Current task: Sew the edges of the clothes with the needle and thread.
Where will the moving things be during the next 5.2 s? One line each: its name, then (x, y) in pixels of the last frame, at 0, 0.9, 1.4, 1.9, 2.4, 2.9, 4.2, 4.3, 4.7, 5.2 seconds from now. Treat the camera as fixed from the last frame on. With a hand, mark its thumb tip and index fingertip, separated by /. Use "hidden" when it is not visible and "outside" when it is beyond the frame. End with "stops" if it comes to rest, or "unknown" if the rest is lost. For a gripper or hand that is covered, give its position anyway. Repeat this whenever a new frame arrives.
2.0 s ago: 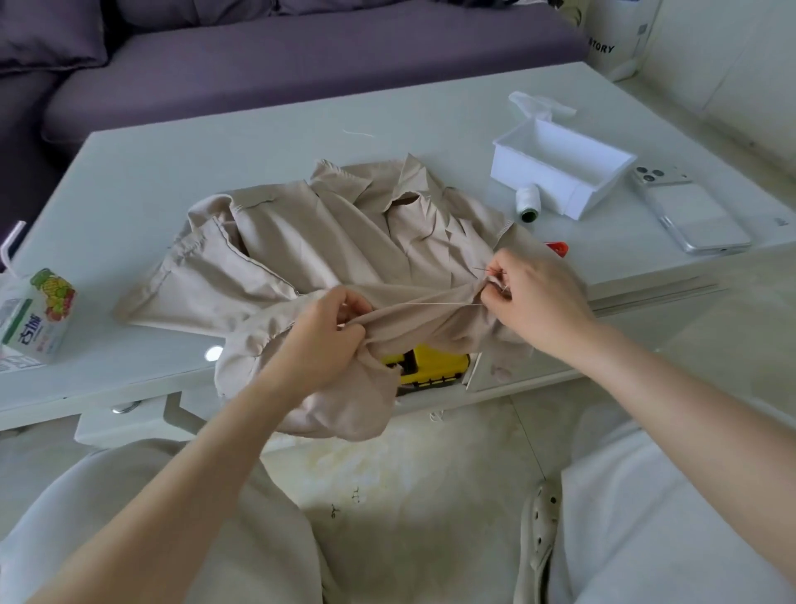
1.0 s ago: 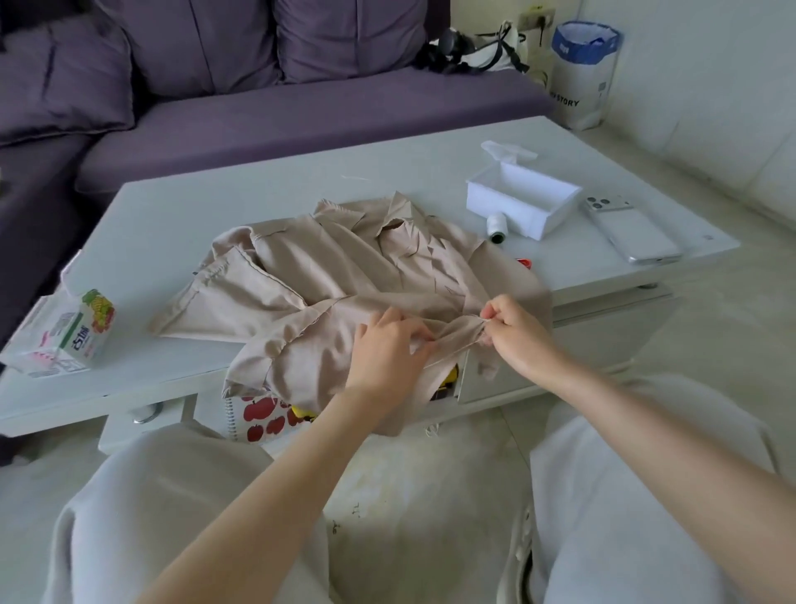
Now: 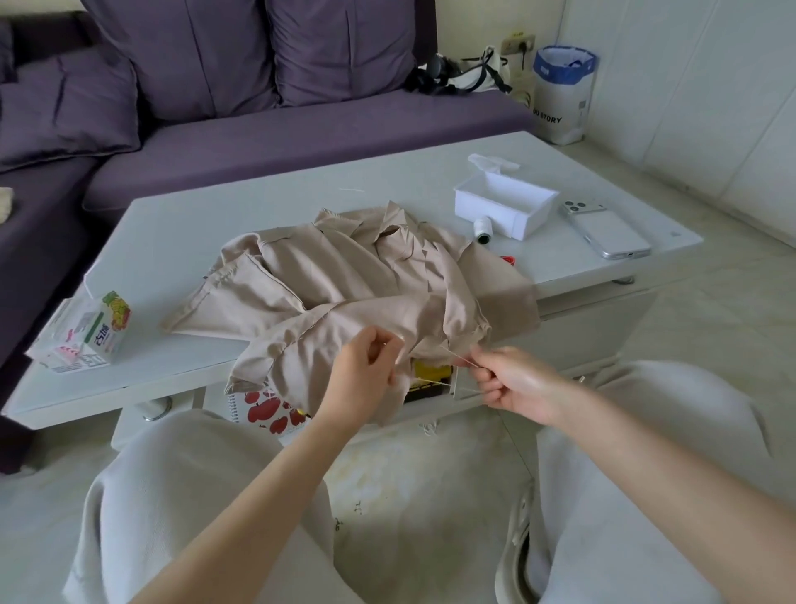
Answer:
beige shirt: (354, 299) (356, 308) (358, 312) (355, 307) (357, 303) (358, 303) (339, 288) (340, 283) (346, 277) (342, 273)
sewing needle with white thread: (470, 356) (538, 312) (513, 345) (496, 365) (471, 367) (486, 345) (435, 281) (435, 272) (456, 264) (413, 260)
left hand: (395, 340)/(399, 352) (415, 387)/(412, 363) (454, 395)/(471, 419) (405, 408)/(419, 417) (457, 413)/(426, 367) (384, 364)/(388, 370) (303, 313)/(319, 293) (285, 290)/(309, 272) (316, 265)/(338, 252) (351, 309)/(330, 283)
right hand: (462, 347)/(454, 365) (534, 322)/(522, 328) (518, 320)/(501, 318) (460, 353)/(481, 356) (461, 347)/(474, 355) (491, 324)/(481, 329) (425, 279)/(446, 292) (428, 269)/(449, 286) (454, 263)/(461, 276) (399, 265)/(408, 253)

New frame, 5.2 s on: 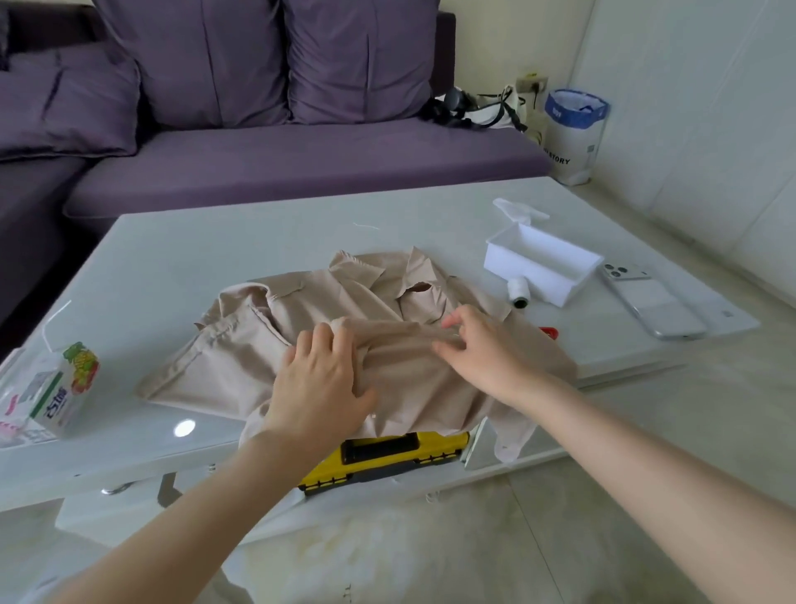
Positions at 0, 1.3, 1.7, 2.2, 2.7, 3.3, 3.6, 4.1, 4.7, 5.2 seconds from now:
beige shirt: (363, 340) (360, 345) (361, 345) (355, 343) (357, 353) (358, 369) (355, 376) (357, 371) stops
sewing needle with white thread: (448, 331) (432, 345) (433, 349) (436, 344) (433, 370) (459, 408) (445, 415) (460, 406) (453, 396) (459, 393)
left hand: (373, 387)/(349, 353) (392, 321)/(393, 327) (382, 313)/(379, 316) (381, 317)/(374, 323) (375, 353)/(365, 362) (360, 441)/(366, 430) (447, 433)/(429, 406) (426, 429)/(408, 444) (396, 435)/(407, 432) (377, 427)/(401, 429)
right hand: (432, 336)/(442, 321) (421, 346)/(449, 352) (421, 345)/(435, 342) (429, 343)/(433, 336) (421, 370)/(443, 378) (451, 407)/(468, 422) (436, 412)/(454, 430) (451, 403)/(465, 427) (438, 400)/(463, 424) (444, 393)/(465, 414)

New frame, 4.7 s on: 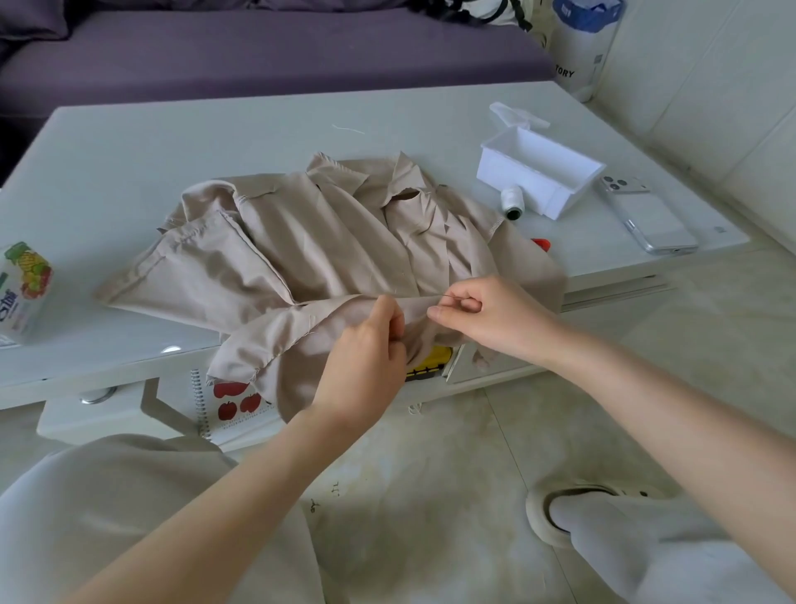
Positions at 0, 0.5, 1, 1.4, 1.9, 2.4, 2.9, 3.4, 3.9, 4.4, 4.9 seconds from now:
beige shirt: (338, 270) (339, 270) (339, 271) (339, 271) (341, 271) (339, 274) (340, 276) (342, 281) stops
sewing needle with white thread: (440, 299) (446, 299) (447, 301) (459, 306) (464, 308) (461, 326) (467, 345) (465, 369) (461, 406) (475, 413) (470, 403)
left hand: (380, 341)/(392, 335) (361, 332)/(386, 335) (404, 332)/(400, 340) (395, 327)/(396, 356) (388, 336)/(391, 355) (379, 332)/(391, 337) (434, 361)/(411, 379) (418, 418)/(418, 423) (393, 420)/(406, 434) (409, 430)/(407, 445) (410, 436)/(409, 448)
right hand: (424, 304)/(450, 326) (431, 298)/(451, 320) (436, 300)/(458, 325) (447, 305)/(468, 330) (452, 307)/(472, 334) (453, 329)/(465, 354) (458, 347)/(468, 368) (465, 366)/(452, 366) (458, 407)/(455, 411) (460, 418)/(455, 422) (454, 416)/(457, 420)

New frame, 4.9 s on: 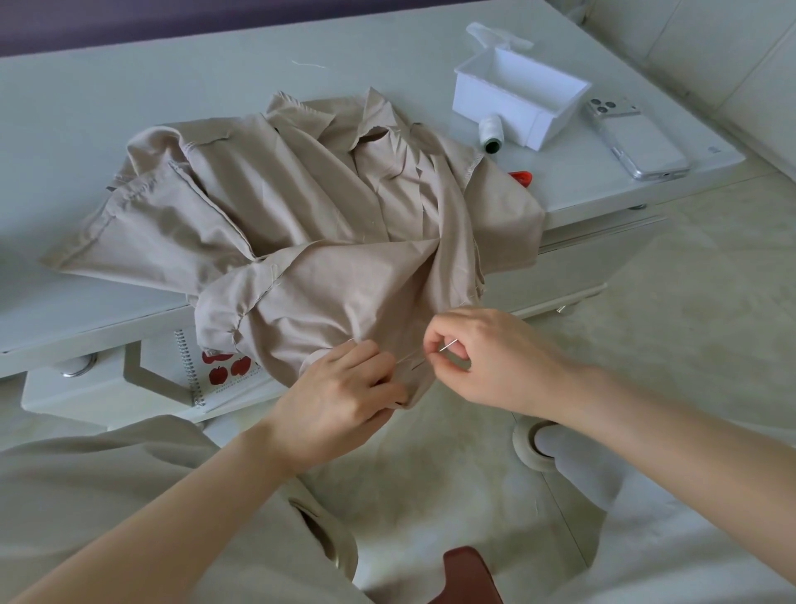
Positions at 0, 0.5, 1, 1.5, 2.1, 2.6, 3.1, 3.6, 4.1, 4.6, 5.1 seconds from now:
sewing needle with white thread: (448, 345) (428, 361) (401, 346) (389, 339) (378, 352) (380, 376) (412, 464) (374, 326) (392, 392) (420, 387) (392, 349)
left hand: (390, 383)/(390, 394) (386, 371)/(389, 382) (368, 348)/(386, 347) (362, 340)/(380, 340) (362, 331)/(374, 319) (371, 333)/(368, 332) (350, 306)/(349, 308) (360, 308)/(357, 313) (351, 292)/(351, 298) (358, 290)/(359, 293) (363, 302)/(362, 306)
right hand: (433, 359)/(436, 363) (419, 364)/(428, 372) (403, 334)/(389, 345) (388, 315)/(377, 312) (394, 310)/(390, 309) (377, 356)/(381, 359) (417, 452)/(412, 455) (366, 335)/(377, 335) (384, 395)/(393, 412) (419, 394)/(411, 391) (376, 351)/(373, 366)

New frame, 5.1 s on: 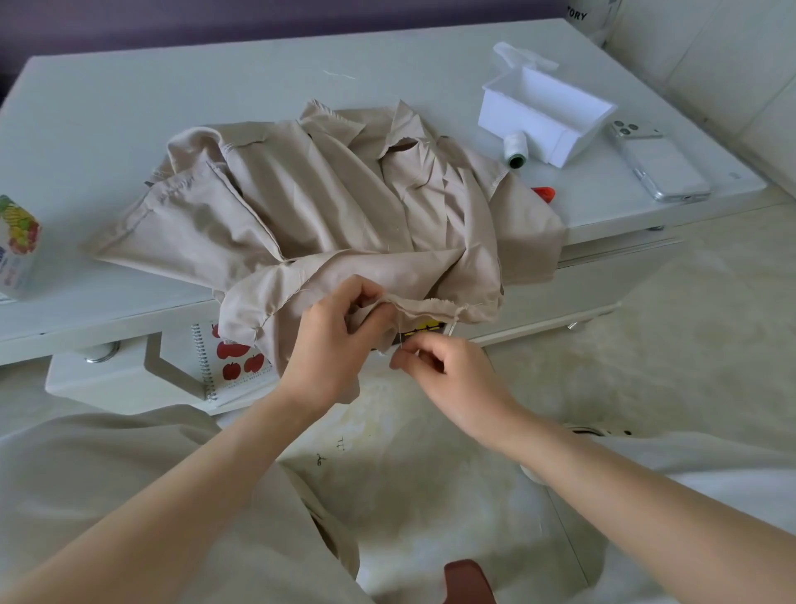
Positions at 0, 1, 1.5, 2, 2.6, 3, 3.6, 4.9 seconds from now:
beige shirt: (333, 234) (330, 231) (330, 219) (332, 217) (329, 214) (329, 215) (327, 210) (332, 215)
sewing needle with white thread: (413, 352) (459, 287) (470, 254) (463, 238) (479, 252) (485, 241) (464, 234) (472, 215)
left hand: (388, 305)/(387, 308) (334, 332)/(360, 297) (283, 277)/(313, 255) (408, 301)/(401, 297) (388, 279)/(393, 279) (341, 277)/(360, 293) (290, 234)/(275, 280) (425, 248)/(422, 246)
right hand: (397, 353)/(393, 368) (445, 292)/(465, 316) (466, 253)/(494, 278) (456, 239)/(493, 260) (454, 248)/(505, 268) (477, 228)/(503, 258) (461, 219)/(472, 244) (462, 208)/(512, 237)

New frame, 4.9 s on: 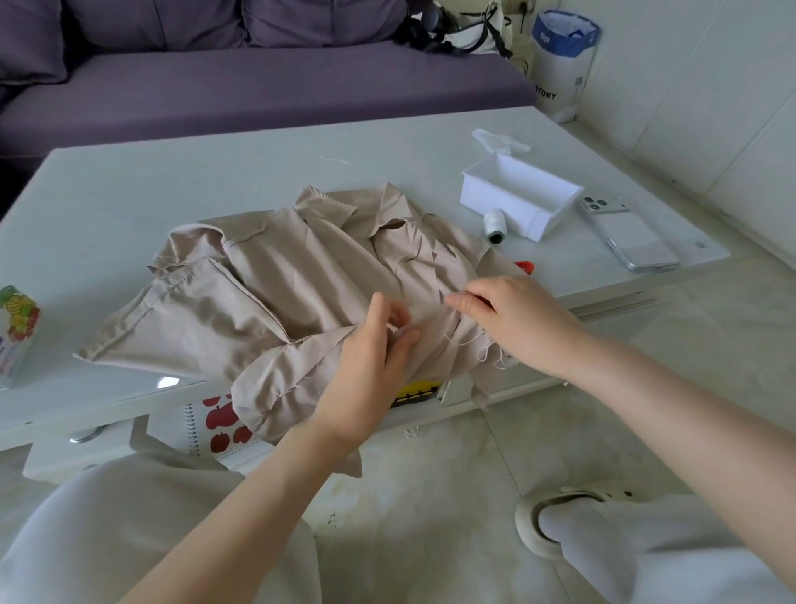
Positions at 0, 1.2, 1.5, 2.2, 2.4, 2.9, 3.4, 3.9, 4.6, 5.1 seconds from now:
sewing needle with white thread: (453, 299) (441, 344) (417, 359) (401, 351) (400, 349) (410, 354) (403, 351) (395, 353) (399, 373) (442, 454)
left hand: (410, 329)/(407, 329) (393, 339)/(402, 345) (390, 338)/(397, 347) (393, 352)/(399, 361) (393, 347)/(396, 357) (380, 334)/(384, 343) (390, 349)/(395, 356) (379, 342)/(388, 348) (381, 344)/(393, 345) (367, 334)/(380, 333)
right hand: (444, 292)/(492, 319) (448, 344)/(432, 333) (428, 360)/(432, 369) (409, 352)/(412, 360) (405, 353)/(405, 362) (417, 359)/(416, 368) (403, 352)/(405, 359) (401, 375)/(389, 356) (405, 373)/(401, 382) (440, 472)/(436, 476)

